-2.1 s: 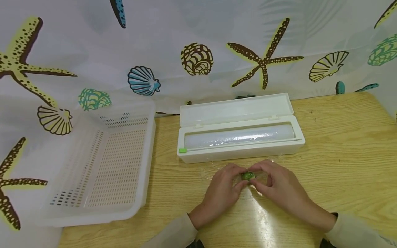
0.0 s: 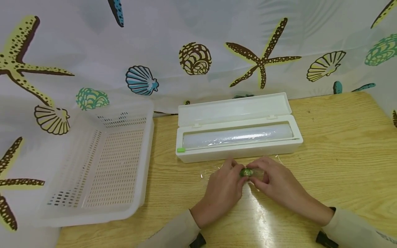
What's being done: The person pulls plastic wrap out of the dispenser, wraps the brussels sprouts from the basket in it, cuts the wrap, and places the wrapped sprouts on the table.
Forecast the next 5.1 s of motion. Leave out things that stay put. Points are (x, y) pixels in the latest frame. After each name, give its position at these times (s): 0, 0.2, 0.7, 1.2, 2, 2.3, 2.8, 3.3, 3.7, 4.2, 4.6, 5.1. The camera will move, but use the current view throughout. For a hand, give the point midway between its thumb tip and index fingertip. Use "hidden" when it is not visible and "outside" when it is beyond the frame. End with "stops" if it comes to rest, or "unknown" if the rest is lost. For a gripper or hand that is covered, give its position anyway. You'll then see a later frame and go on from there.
green brussels sprout: (247, 172) (247, 171) (246, 171) (244, 172) (240, 161) (241, 165) (246, 170) (242, 171) (243, 171) (242, 173) stops
sheet of clear plastic wrap: (249, 173) (250, 173) (250, 171) (247, 172) (242, 163) (240, 168) (243, 182) (240, 182) (243, 186) (244, 184) (239, 184) (240, 182)
left hand: (230, 169) (229, 168) (228, 169) (230, 169) (228, 158) (227, 162) (225, 168) (224, 169) (227, 170) (230, 170) stops
right hand: (233, 169) (233, 169) (233, 166) (231, 165) (231, 160) (231, 162) (231, 168) (227, 168) (229, 167) (228, 168) (229, 168) (231, 169)

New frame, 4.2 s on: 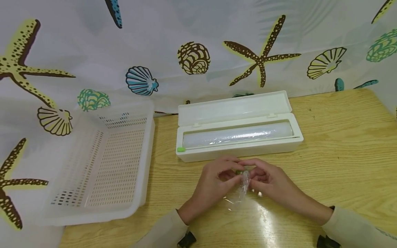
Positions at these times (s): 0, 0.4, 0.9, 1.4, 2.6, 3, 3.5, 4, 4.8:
sheet of clear plastic wrap: (244, 183) (239, 182) (240, 181) (243, 182) (253, 185) (254, 185) (250, 182) (250, 184) (247, 179)
right hand: (228, 167) (229, 167) (231, 168) (230, 168) (231, 173) stops

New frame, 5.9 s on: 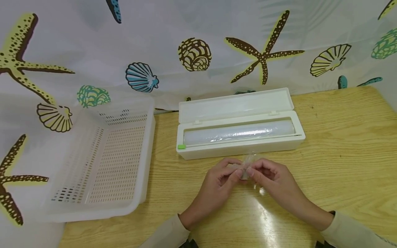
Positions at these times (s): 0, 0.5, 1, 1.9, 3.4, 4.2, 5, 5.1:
green brussels sprout: (244, 174) (243, 176) (242, 177) (239, 177) (241, 178) (238, 176) stops
sheet of clear plastic wrap: (246, 169) (245, 168) (243, 169) (242, 170) (241, 170) stops
left hand: (231, 167) (229, 168) (225, 165) (228, 172) (226, 169) (224, 172) stops
right hand: (233, 168) (232, 170) (232, 170) (232, 171) (231, 168) (228, 175) stops

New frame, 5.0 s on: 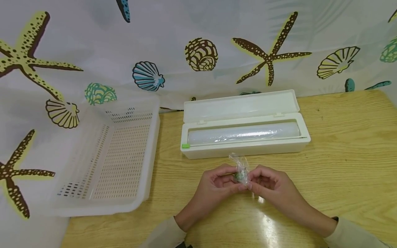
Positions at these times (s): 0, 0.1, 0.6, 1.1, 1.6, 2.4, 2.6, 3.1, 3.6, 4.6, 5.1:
sheet of clear plastic wrap: (242, 171) (242, 171) (243, 171) (244, 172) (242, 176) (242, 177) (243, 177) (244, 177) (240, 175) (242, 180) (241, 184)
left hand: (230, 174) (230, 174) (230, 174) (230, 175) (233, 178) (235, 180) (235, 179) (231, 174) (227, 169) (229, 176) (231, 180)

